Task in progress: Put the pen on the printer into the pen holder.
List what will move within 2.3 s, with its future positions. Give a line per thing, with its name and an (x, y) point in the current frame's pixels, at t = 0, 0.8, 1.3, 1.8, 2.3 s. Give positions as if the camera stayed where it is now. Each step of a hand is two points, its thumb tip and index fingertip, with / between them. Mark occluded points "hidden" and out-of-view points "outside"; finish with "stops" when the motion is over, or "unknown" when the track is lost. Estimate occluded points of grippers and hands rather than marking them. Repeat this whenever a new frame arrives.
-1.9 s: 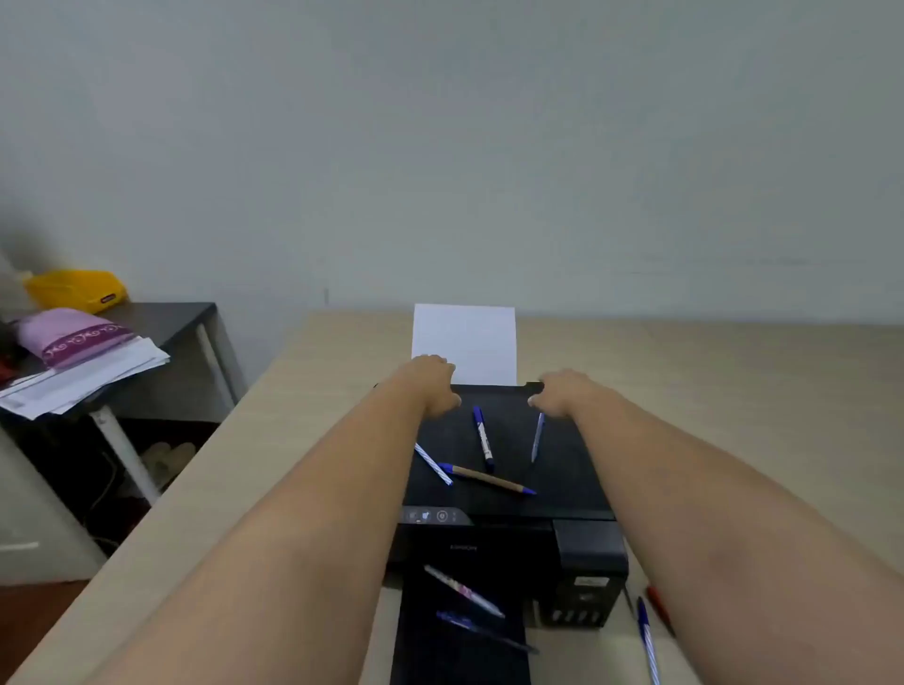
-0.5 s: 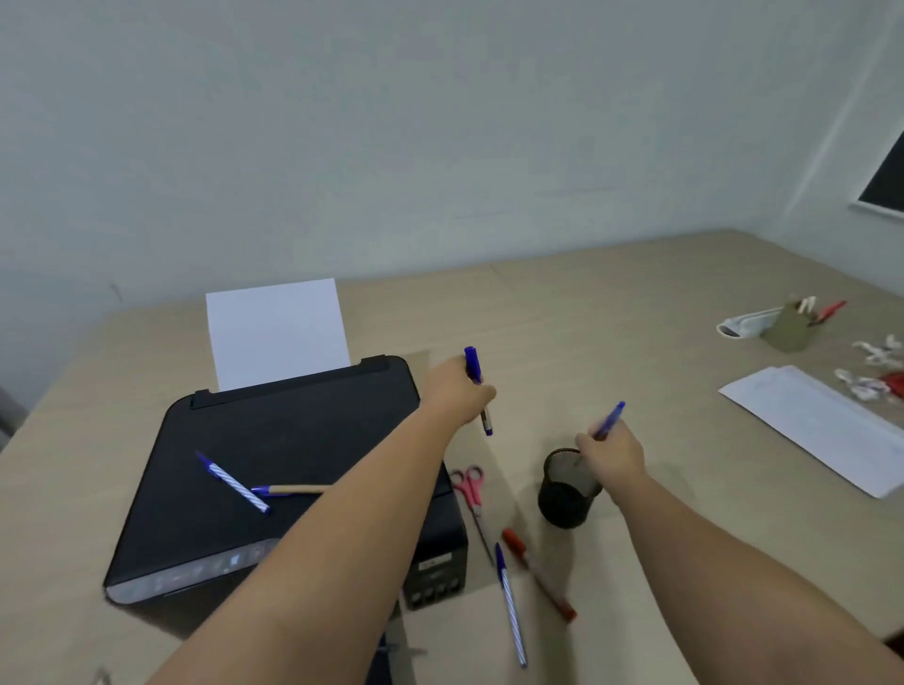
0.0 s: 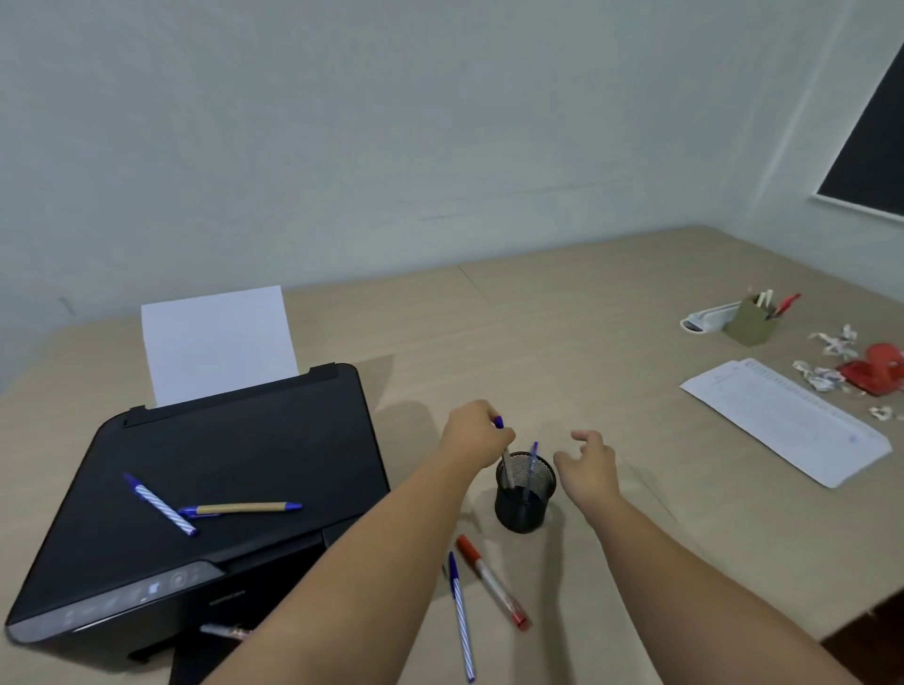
white marker with blue cap: (504, 452) (531, 472) stops
blue and white striped pen: (160, 506) (176, 517) (219, 474) (454, 411) (513, 473)
tan pen with blue ends: (240, 508) (238, 509) (362, 395) (561, 426) (544, 474)
left hand: (505, 432)/(499, 427) (156, 483)/(155, 469) (228, 476)/(202, 468) (458, 428)/(455, 419) (502, 435)/(500, 435)
right hand: (560, 455)/(570, 437) (246, 513)/(258, 485) (349, 425)/(357, 411) (552, 426)/(550, 435) (567, 422)/(574, 408)

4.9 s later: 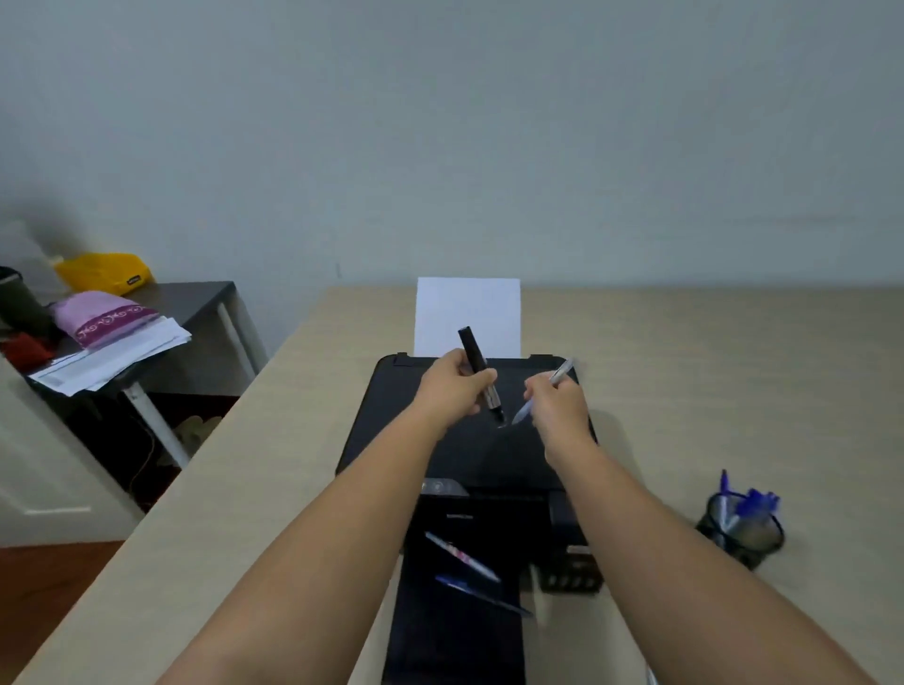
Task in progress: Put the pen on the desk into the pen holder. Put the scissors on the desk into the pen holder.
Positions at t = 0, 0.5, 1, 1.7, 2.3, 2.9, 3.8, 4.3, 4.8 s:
black marker: (482, 376) (731, 453) (736, 521) stops
pale blue and white pen: (542, 393) (816, 508) hidden hidden hidden hidden hidden hidden hidden
white and pink patterned pen: (462, 556) (462, 556) (462, 556) (462, 556) (486, 563) (684, 528) hidden hidden hidden
dark blue pen: (482, 595) (482, 595) (482, 595) (482, 595) (467, 616) (541, 617) hidden hidden hidden
blue and white striped pen: (657, 618) (657, 618) (657, 618) (657, 618) (657, 618) (657, 618) (657, 618) (663, 632) (728, 545)
red-capped marker: (689, 610) (689, 610) (689, 610) (689, 610) (689, 610) (689, 610) (689, 610) (693, 609) (879, 540)
left hand: (492, 369)/(485, 367) (758, 448)/(750, 443) (751, 459)/(728, 438) (459, 592)/(462, 585) (434, 616)/(442, 602) (519, 617)/(523, 609) (758, 503)/(757, 465) (671, 648)/(653, 618) (726, 564)/(731, 563)
right hand: (536, 381)/(524, 388) (820, 499)/(825, 486) (844, 506)/(853, 488) (520, 544)/(511, 557) (508, 589)/(503, 575) (657, 547)/(673, 561) (831, 601)/(852, 570) (711, 625)/(709, 621) (835, 540)/(851, 535)

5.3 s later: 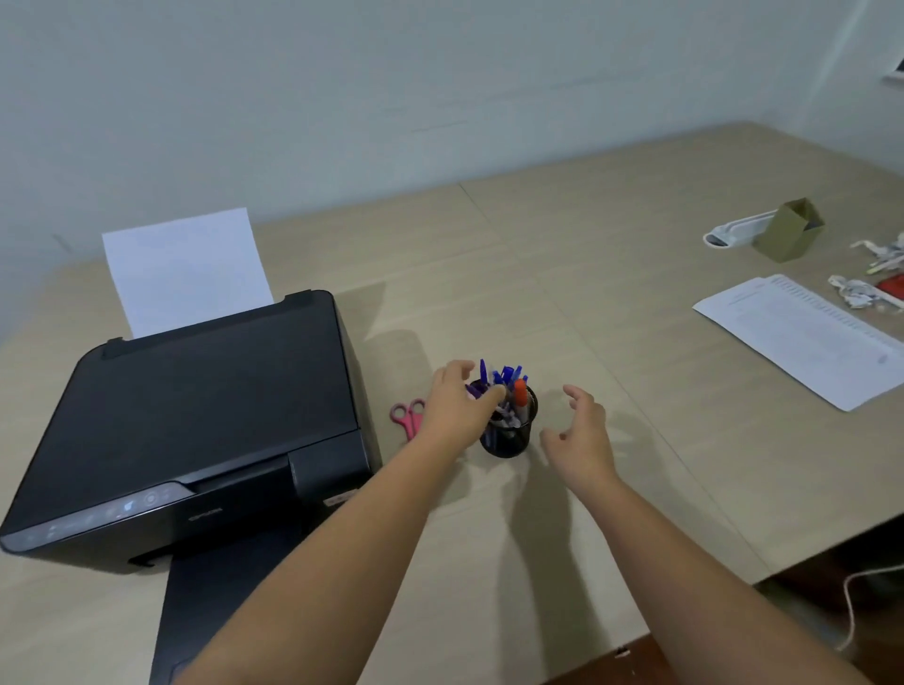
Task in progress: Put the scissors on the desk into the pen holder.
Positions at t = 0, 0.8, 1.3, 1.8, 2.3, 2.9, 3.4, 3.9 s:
black marker: (485, 405) (485, 405) (485, 405) (485, 405) (485, 405) (485, 405) (485, 405) (391, 334)
blue and white striped pen: (473, 394) (439, 480) (439, 480) (438, 476) (447, 447) (482, 390) hidden hidden
red-capped marker: (520, 403) (520, 403) (520, 403) (520, 403) (520, 403) (520, 403) (520, 403) (430, 335)
pink-handled scissors: (411, 427) (419, 423) (461, 377) (512, 392) (555, 353) (522, 388) (493, 380) (414, 330)
black mesh pen holder: (507, 424) (507, 424) (507, 424) (507, 424) (507, 424) (507, 424) (494, 419) (415, 368)
left hand: (495, 385)/(479, 368) (429, 435)/(401, 415) (468, 405)/(468, 384) (436, 475)/(440, 460) (440, 461)/(437, 460) (489, 388)/(473, 372) (465, 396)/(464, 391) (392, 353)/(405, 345)
right hand: (549, 431)/(564, 387) (553, 447)/(567, 409) (513, 367)/(519, 343) (511, 357)/(510, 360) (571, 312)/(571, 324) (532, 366)/(531, 353) (522, 430)/(510, 408) (430, 373)/(417, 357)

